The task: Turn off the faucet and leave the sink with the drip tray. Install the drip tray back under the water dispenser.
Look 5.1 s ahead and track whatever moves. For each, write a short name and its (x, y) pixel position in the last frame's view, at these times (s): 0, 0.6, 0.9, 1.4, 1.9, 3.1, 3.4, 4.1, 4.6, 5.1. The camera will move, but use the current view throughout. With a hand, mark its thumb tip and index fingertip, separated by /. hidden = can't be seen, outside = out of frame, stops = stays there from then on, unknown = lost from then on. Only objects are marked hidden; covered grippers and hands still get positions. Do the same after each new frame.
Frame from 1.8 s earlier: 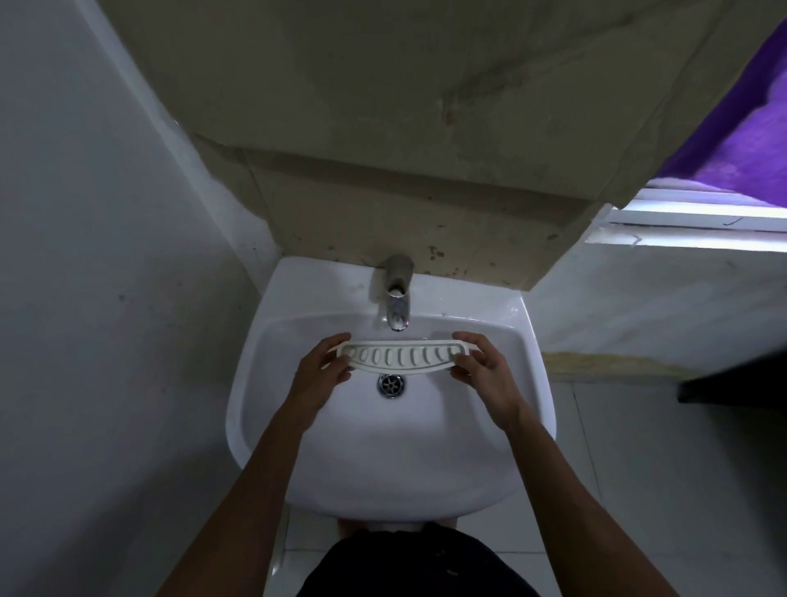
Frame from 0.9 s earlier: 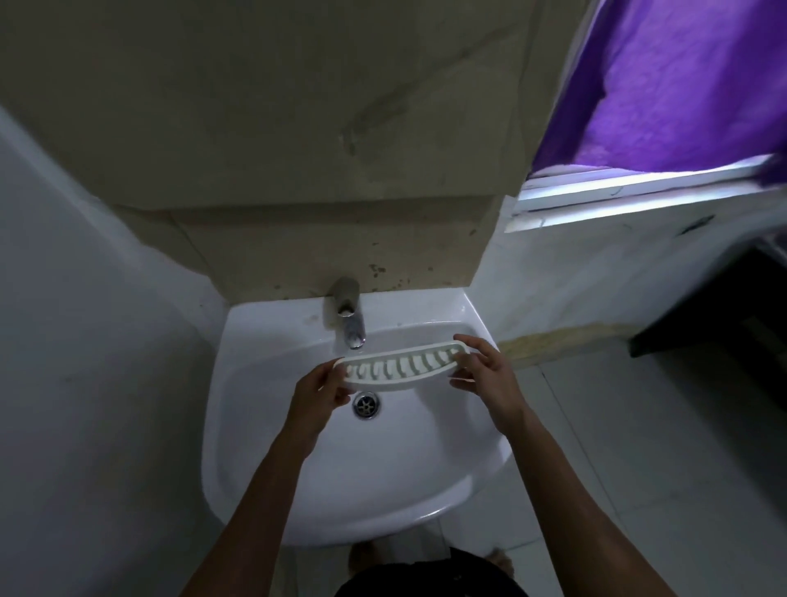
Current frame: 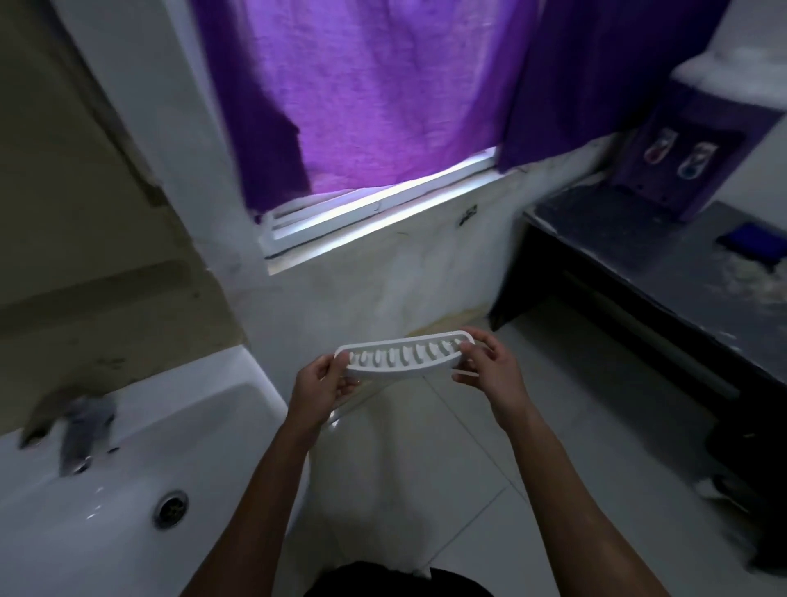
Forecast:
white slotted drip tray: (405, 354) (525, 259) (569, 217) (623, 188) (651, 182) (648, 190) stops
left hand: (347, 355)/(355, 361) (479, 242)/(482, 250) (526, 196)/(529, 206) (589, 169)/(584, 178) (618, 170)/(616, 178) (624, 178)/(622, 188) stops
right hand: (461, 345)/(457, 335) (578, 260)/(575, 255) (617, 223)/(616, 221) (666, 195)/(665, 194) (689, 190)/(692, 188) (670, 203)/(669, 207) (672, 204)/(671, 216) (672, 202)/(681, 208) (673, 205)/(681, 213) (670, 206)/(678, 214)

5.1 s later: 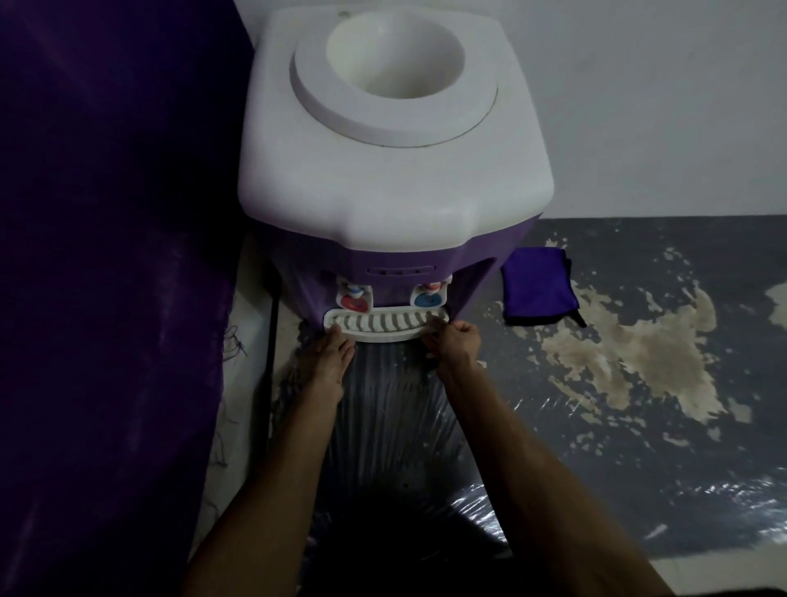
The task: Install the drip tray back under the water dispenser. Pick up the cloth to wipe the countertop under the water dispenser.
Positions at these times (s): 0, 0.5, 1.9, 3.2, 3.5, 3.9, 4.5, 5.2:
purple cloth with black trim: (539, 286) (539, 286) (539, 286) (537, 301) (509, 337) (466, 364) (424, 377) (418, 373)
left hand: (341, 325)/(345, 328) (340, 326)/(343, 327) (509, 316)/(510, 320) (526, 289)/(533, 293) (498, 331)/(479, 318) (456, 366)/(449, 343) (413, 377)/(410, 368) (399, 357)/(402, 360)
right hand: (430, 318)/(447, 322) (432, 319)/(450, 325) (547, 295)/(553, 293) (550, 275)/(560, 260) (527, 318)/(527, 289) (480, 372)/(471, 342) (437, 367)/(434, 353) (430, 370)/(416, 345)

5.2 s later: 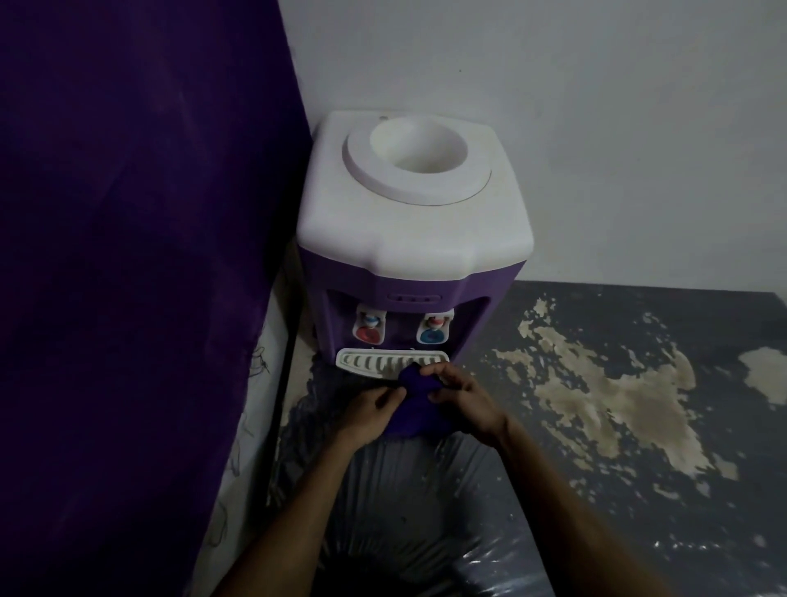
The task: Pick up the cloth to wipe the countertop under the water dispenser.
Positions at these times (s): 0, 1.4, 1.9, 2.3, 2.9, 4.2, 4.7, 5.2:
purple cloth with black trim: (419, 405) (421, 394) (421, 390) (421, 391) (422, 388) (425, 371) (400, 366) (431, 377)
left hand: (404, 387)/(405, 393) (378, 372)/(380, 372) (377, 362)/(379, 369) (377, 360)/(377, 362) (377, 361)/(379, 361) (377, 361)/(380, 363) (371, 360)/(386, 372) (371, 361)/(378, 367)
right hand: (431, 400)/(419, 376) (423, 385)/(430, 361) (425, 383)/(432, 361) (425, 382)/(432, 360) (428, 377)/(435, 356) (426, 382)/(427, 345) (393, 387)/(395, 352) (425, 403)/(439, 357)

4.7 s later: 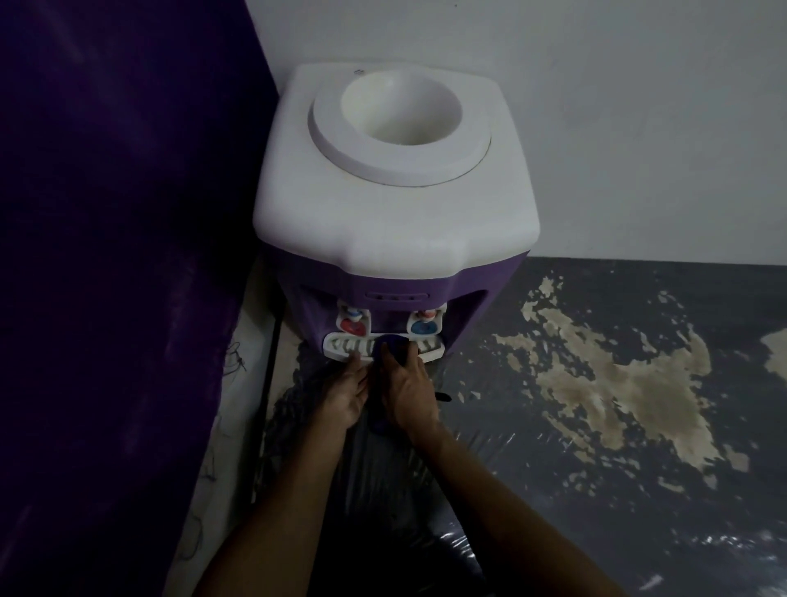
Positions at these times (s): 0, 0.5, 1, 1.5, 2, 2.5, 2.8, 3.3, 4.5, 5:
purple cloth with black trim: (391, 357) (425, 368) (428, 380) (410, 377) (388, 373) (395, 379) (393, 379) (394, 378) (348, 365) (351, 366)
left hand: (360, 350)/(377, 361) (360, 351)/(369, 356) (360, 351)/(366, 354) (360, 352)/(370, 355) (361, 353)/(377, 362) (380, 348)/(382, 357) (382, 344)/(379, 359) (398, 364)/(374, 353) (328, 391)/(327, 349) (337, 385)/(338, 346)
right hand: (384, 379)/(386, 342) (418, 395)/(433, 347) (440, 376)/(448, 370) (414, 381)/(419, 362) (386, 359)/(393, 337) (417, 341)/(418, 367) (419, 348)/(415, 367) (417, 351)/(411, 364) stops

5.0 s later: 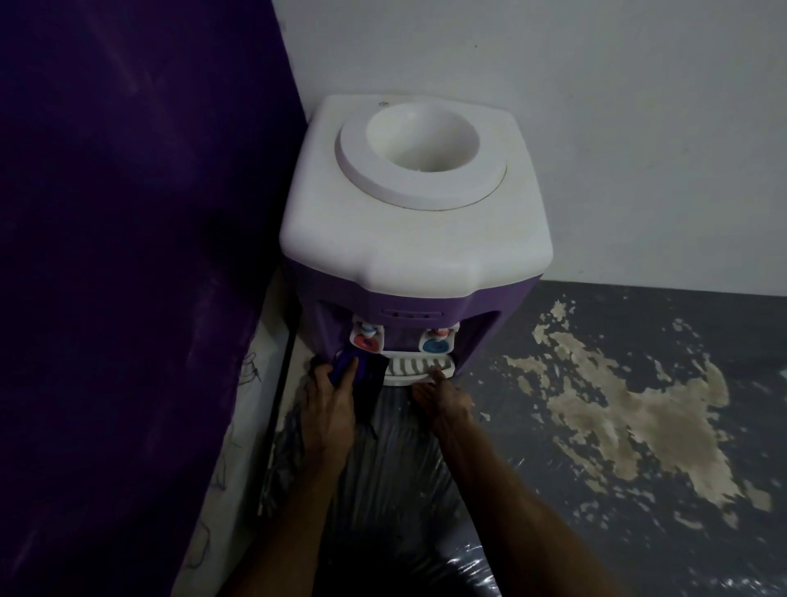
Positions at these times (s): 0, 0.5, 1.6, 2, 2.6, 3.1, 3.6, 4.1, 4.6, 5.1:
purple cloth with black trim: (362, 382) (361, 392) (370, 418) (390, 427) (393, 424) (393, 424) (393, 424) (393, 424) (388, 422) (419, 407)
left hand: (347, 400)/(350, 361) (344, 415)/(348, 388) (357, 381)/(357, 382) (382, 393)/(389, 390) (368, 367)/(370, 375) (367, 366)/(369, 373) (366, 373)/(368, 379) (371, 378)/(368, 381) (377, 375)/(372, 378) (374, 374)/(374, 380)
right hand: (426, 367)/(420, 379) (425, 367)/(418, 379) (428, 368)/(421, 380) (429, 366)/(422, 379) (420, 372)/(418, 379) (424, 373)/(422, 377) (424, 373)/(422, 377) (425, 375)/(422, 382) (400, 398)/(416, 388) (445, 384)/(446, 389)

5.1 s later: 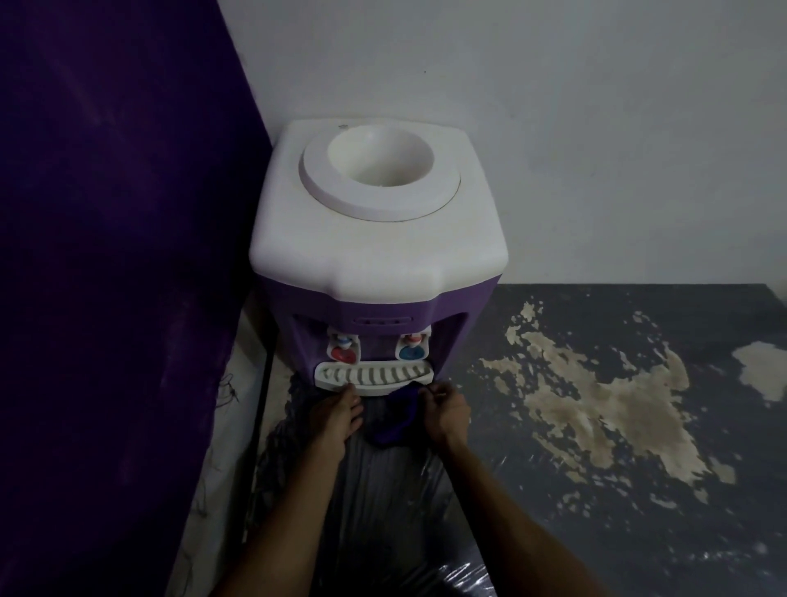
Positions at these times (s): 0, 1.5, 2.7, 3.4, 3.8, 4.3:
purple cloth with black trim: (401, 415) (520, 402) (571, 341) (554, 370) (538, 358) (525, 347)
left hand: (354, 386)/(355, 393) (510, 372)/(503, 392) (550, 311)/(544, 306) (524, 340)/(523, 342) (519, 338)/(513, 323) (523, 362)/(504, 327)
right hand: (424, 390)/(426, 395) (521, 371)/(507, 370) (604, 323)/(589, 311) (579, 343)/(570, 348) (553, 327)/(549, 319) (536, 355)/(543, 331)

